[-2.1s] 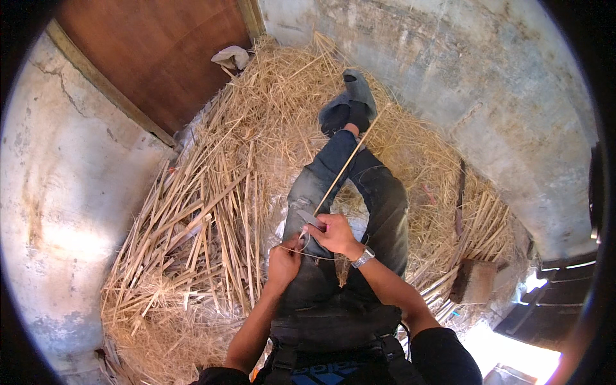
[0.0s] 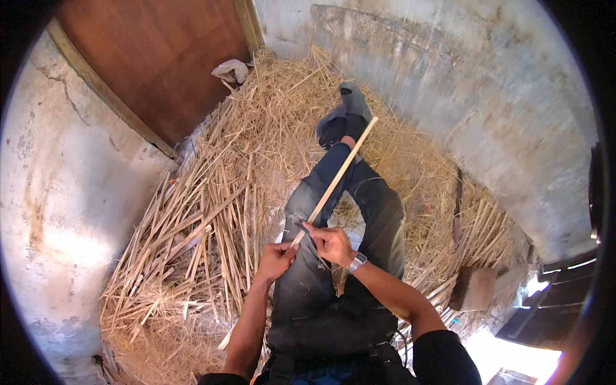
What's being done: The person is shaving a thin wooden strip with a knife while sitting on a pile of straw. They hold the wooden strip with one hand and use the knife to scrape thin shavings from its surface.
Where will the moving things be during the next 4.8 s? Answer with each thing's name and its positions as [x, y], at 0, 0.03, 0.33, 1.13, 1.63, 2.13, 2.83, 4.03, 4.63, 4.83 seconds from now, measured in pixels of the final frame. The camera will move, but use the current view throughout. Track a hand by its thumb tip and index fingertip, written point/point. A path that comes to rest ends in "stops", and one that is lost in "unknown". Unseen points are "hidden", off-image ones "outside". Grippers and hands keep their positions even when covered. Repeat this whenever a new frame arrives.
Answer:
knife with pink handle: [313, 239] [314, 239] [328, 221] [325, 206] [309, 242] [330, 199] [328, 202] [323, 229] [323, 231] [342, 212]
thin wooden strip: [320, 207] [321, 207] [336, 179] [321, 201] [318, 222] [342, 186] [336, 182] [337, 192] [335, 190] [328, 187]
left hand: [297, 246]/[300, 253] [298, 247]/[301, 253] [297, 248]/[301, 249] [294, 255]/[293, 249] [305, 247]/[303, 245] [305, 247]/[307, 241] [303, 244]/[309, 241] [308, 255]/[306, 243] [303, 256]/[299, 245] [299, 256]/[294, 246]
right hand: [315, 236]/[306, 225] [316, 238]/[306, 228] [331, 229]/[326, 216] [325, 205]/[328, 208] [314, 238]/[315, 239] [333, 202]/[335, 208] [326, 209]/[327, 211] [314, 234]/[325, 241] [317, 241]/[324, 244] [329, 224]/[335, 226]

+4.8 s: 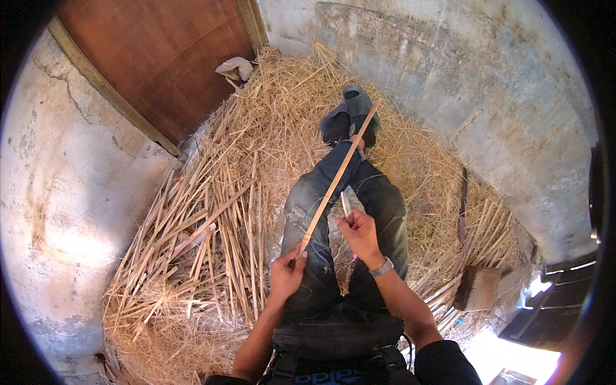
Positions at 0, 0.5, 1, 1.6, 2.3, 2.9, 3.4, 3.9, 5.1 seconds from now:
knife with pink handle: [348, 212] [350, 209] [350, 206] [350, 213] [341, 204] [312, 234] [302, 246] [308, 238] [337, 206]
thin wooden strip: [334, 186] [244, 160] hidden hidden hidden hidden hidden hidden hidden
wider pale wooden strip: hidden hidden hidden [311, 219] [330, 220] [309, 229] [293, 252] [275, 281] [288, 266]
left hand: [304, 255]/[300, 246] [252, 243]/[246, 235] [248, 254]/[254, 262] [283, 264]/[288, 266] [301, 267]/[307, 257] [299, 255]/[293, 259] [283, 272]/[275, 273] [260, 306]/[251, 306] [290, 276]/[286, 261]
right hand: [335, 223]/[341, 226] [340, 219]/[343, 219] [343, 213]/[343, 216] [346, 216]/[340, 216] [326, 213]/[324, 222] [320, 239]/[327, 249] [302, 248]/[316, 250] [308, 242]/[323, 244] [337, 208]/[347, 213]

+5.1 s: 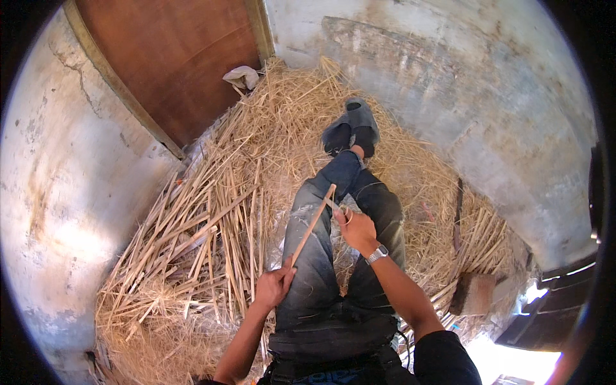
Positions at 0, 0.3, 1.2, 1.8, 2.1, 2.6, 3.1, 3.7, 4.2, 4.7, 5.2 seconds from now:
knife with pink handle: [338, 210] [347, 199] [351, 175] [369, 184] [352, 193] [356, 225] [341, 197] [318, 231] [339, 208] [344, 195] [329, 215]
wider pale wooden strip: [290, 267] [288, 266] [288, 260] [286, 261] [281, 262] [274, 269] [283, 269] [284, 268] [296, 261] stops
left hand: [292, 276]/[288, 261] [288, 270]/[288, 258] [289, 267]/[288, 263] [289, 264]/[290, 262] [285, 259]/[283, 265] [279, 265]/[277, 274] [291, 262]/[288, 279] [293, 255]/[291, 275] [298, 263]/[294, 272] [269, 294]/[269, 282] [277, 291]/[277, 286]
right hand: [338, 212]/[347, 217] [346, 201]/[354, 210] [341, 184]/[344, 180] [367, 185]/[370, 188] [357, 196]/[359, 196] [362, 224]/[366, 226] [342, 199]/[347, 207] [320, 230]/[328, 239] [329, 215]/[334, 219] [348, 195]/[349, 201] [330, 216]/[331, 224]

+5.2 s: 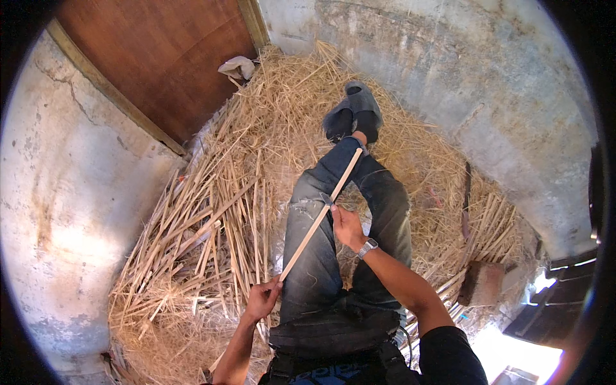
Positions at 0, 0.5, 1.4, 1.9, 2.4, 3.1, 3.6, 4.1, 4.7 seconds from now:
knife with pink handle: [331, 205] [311, 238] [318, 220] [331, 227] [318, 223] [323, 285] [342, 187] [315, 219] [325, 226]
wider pale wooden strip: [297, 253] [320, 220] [316, 214] [329, 171] [350, 155] [288, 154] [328, 200] [320, 200] [335, 175]
left hand: [280, 286]/[280, 281] [310, 245]/[309, 242] [306, 251]/[304, 245] [311, 245]/[311, 234] [310, 242]/[312, 228] [277, 232]/[277, 219] [305, 256]/[305, 243] [307, 250]/[308, 241] [310, 251]/[311, 239]
right hand: [332, 207]/[333, 215] [317, 240]/[318, 244] [319, 221]/[323, 230] [329, 227]/[328, 247] [314, 231]/[323, 234] [316, 290]/[316, 285] [346, 191]/[350, 196] [317, 223]/[324, 229] [317, 236]/[320, 240]

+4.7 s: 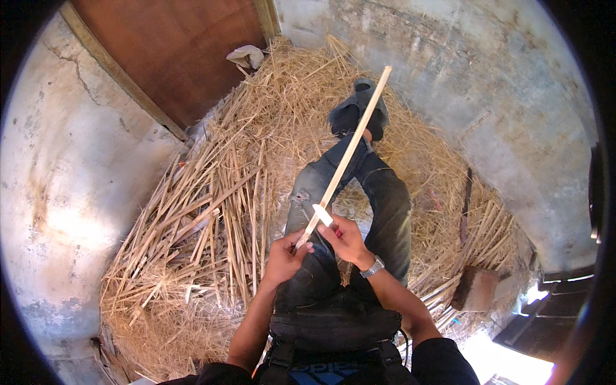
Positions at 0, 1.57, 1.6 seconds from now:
knife with pink handle: [327, 219] [338, 178] [334, 184]
wider pale wooden strip: [341, 169] [322, 213] [321, 214]
right hand: [319, 229]/[322, 233] [338, 183]/[345, 191] [336, 185]/[342, 194]

